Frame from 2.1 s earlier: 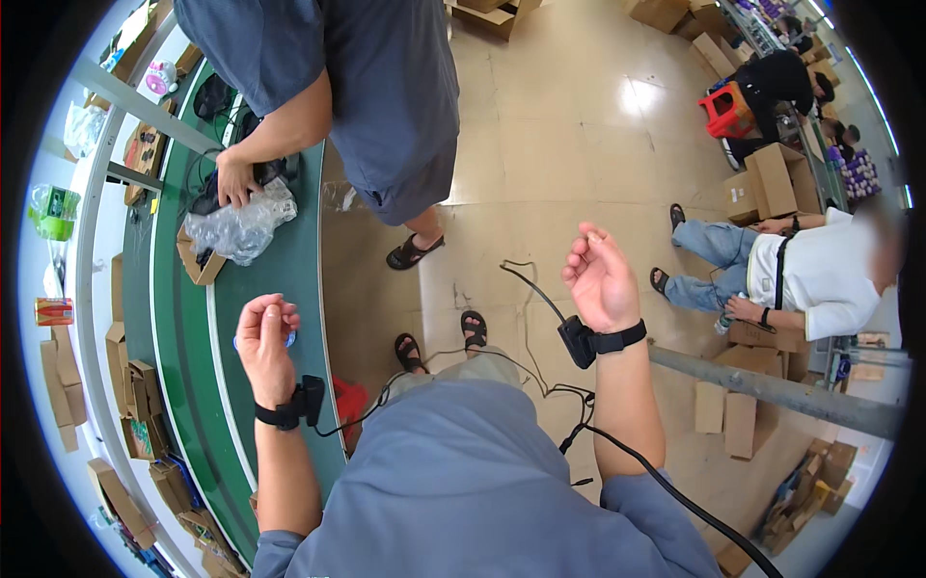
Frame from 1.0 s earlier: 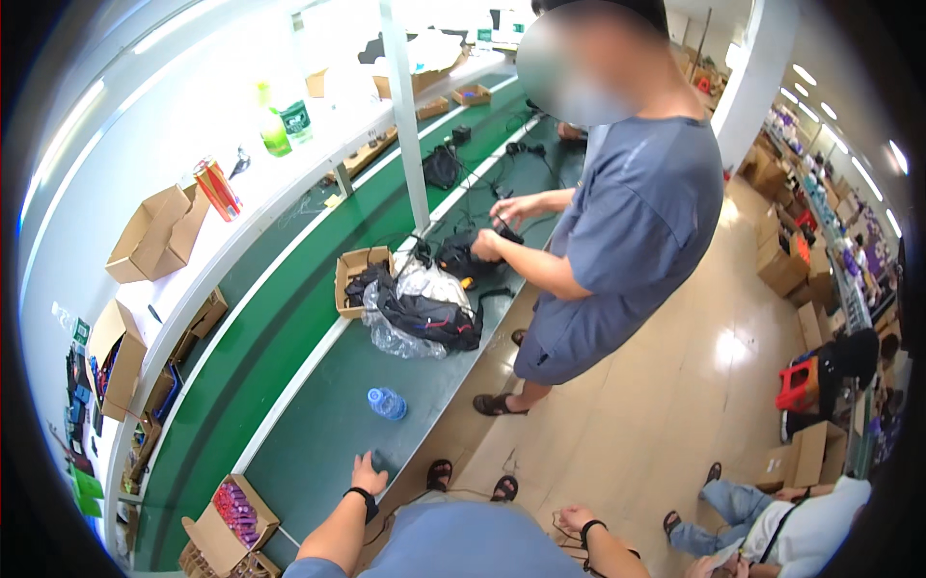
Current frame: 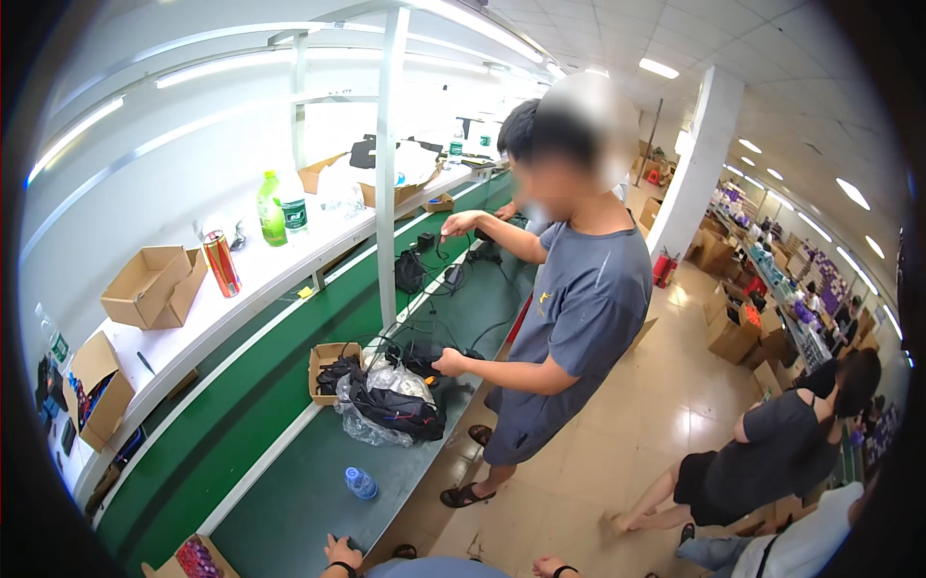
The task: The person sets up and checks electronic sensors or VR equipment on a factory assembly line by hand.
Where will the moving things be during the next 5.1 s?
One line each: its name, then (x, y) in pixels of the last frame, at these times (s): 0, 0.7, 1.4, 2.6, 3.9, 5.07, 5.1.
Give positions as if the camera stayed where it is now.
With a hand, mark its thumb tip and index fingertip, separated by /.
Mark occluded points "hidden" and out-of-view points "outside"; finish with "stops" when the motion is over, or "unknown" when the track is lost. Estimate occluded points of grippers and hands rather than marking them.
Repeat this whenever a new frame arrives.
left hand: (356, 553)/(348, 540) (354, 551)/(351, 545) (360, 484)/(344, 455) (363, 486)/(363, 476) (667, 460)/(665, 462) (724, 469)/(722, 470) (724, 469)/(723, 469)
right hand: (536, 562)/(532, 566) (528, 564)/(526, 568) (527, 569)/(523, 577) outside (752, 546)/(752, 542) (762, 524)/(762, 520) (762, 525)/(762, 521)

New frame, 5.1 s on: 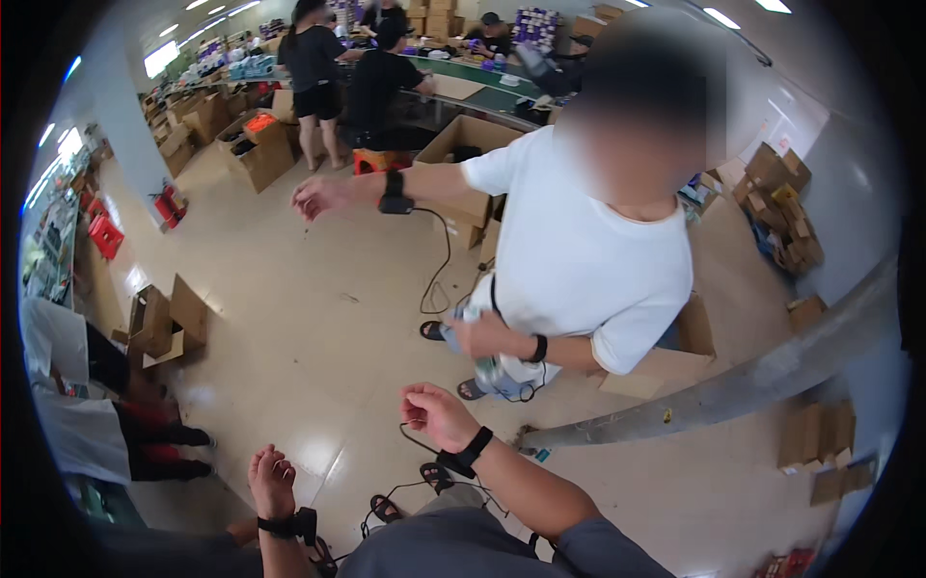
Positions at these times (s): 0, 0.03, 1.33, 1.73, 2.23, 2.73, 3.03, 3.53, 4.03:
black sensor cable: (412, 484) (412, 484) (412, 484) (412, 484) (412, 484) (412, 484) (412, 484) (331, 477) (371, 383)
left hand: (266, 455)/(268, 452) (266, 453)/(268, 450) (251, 453)/(257, 451) (255, 403)/(276, 397) (227, 398)/(242, 391) (209, 409)/(218, 400) (192, 370)/(202, 361) (183, 355)/(194, 348) (203, 396)/(213, 389)
right hand: (410, 398)/(402, 396) (412, 397)/(404, 396) (403, 394)/(395, 397) (438, 331)/(407, 339) (467, 317)/(437, 323) (479, 313)/(448, 317) (393, 399)/(379, 405) (330, 504)/(335, 496) (377, 384)/(356, 363)

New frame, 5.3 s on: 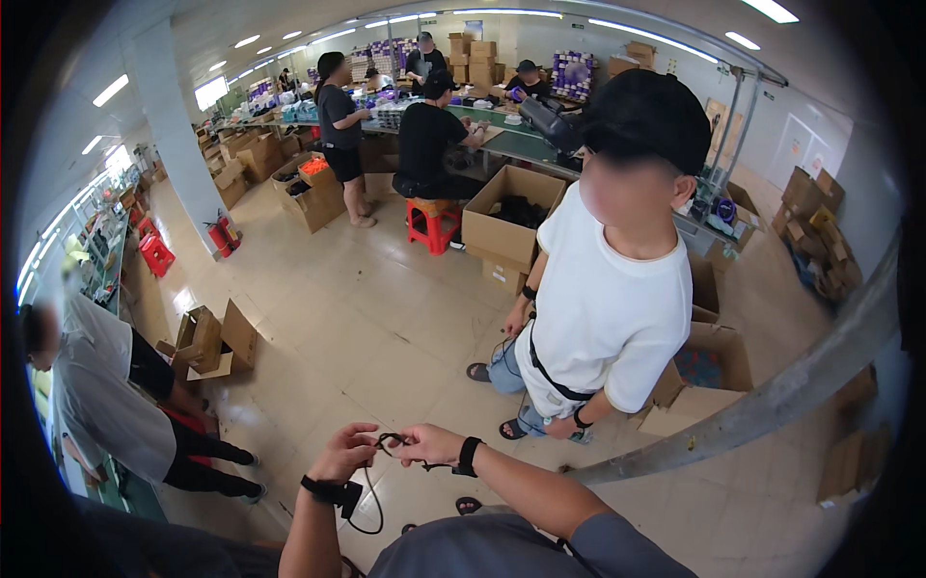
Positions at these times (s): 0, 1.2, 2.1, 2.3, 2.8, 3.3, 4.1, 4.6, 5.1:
black sensor cable: (388, 441) (380, 496) (381, 495) (382, 497) (384, 499) (395, 500) (381, 561) stops
left hand: (373, 452)/(375, 431) (363, 504)/(360, 487) (364, 503)/(362, 484) (364, 503)/(362, 484) (366, 502)/(363, 483) (367, 498)/(365, 481) (215, 534)/(210, 526) (222, 531)/(215, 521) (147, 509)/(142, 497)
right hand: (395, 452)/(389, 449) (388, 501)/(392, 506) (391, 500)/(395, 506) (391, 501)/(397, 507) (393, 500)/(399, 507) (399, 499)/(403, 508) (504, 430)/(495, 434) (577, 352)/(555, 352) unknown

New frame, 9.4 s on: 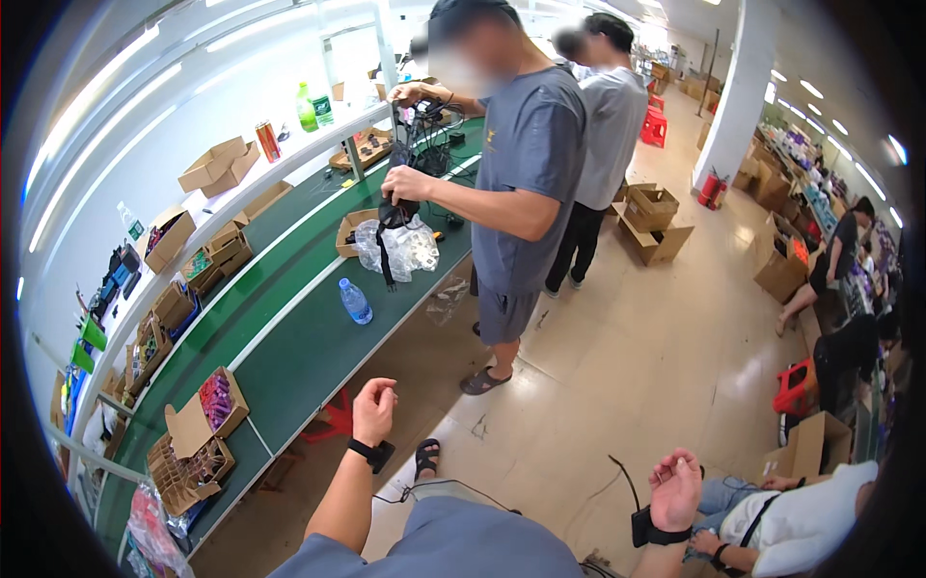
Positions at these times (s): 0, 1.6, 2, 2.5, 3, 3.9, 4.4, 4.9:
left hand: (387, 389)/(393, 386) (373, 253)/(384, 254) (381, 257)/(391, 260) (393, 252)/(404, 254) (412, 219)/(428, 229) unknown
right hand: (683, 462)/(682, 453) (627, 377)/(614, 353) (626, 391)/(616, 374) (597, 379)/(590, 357) (529, 344)/(523, 335) unknown

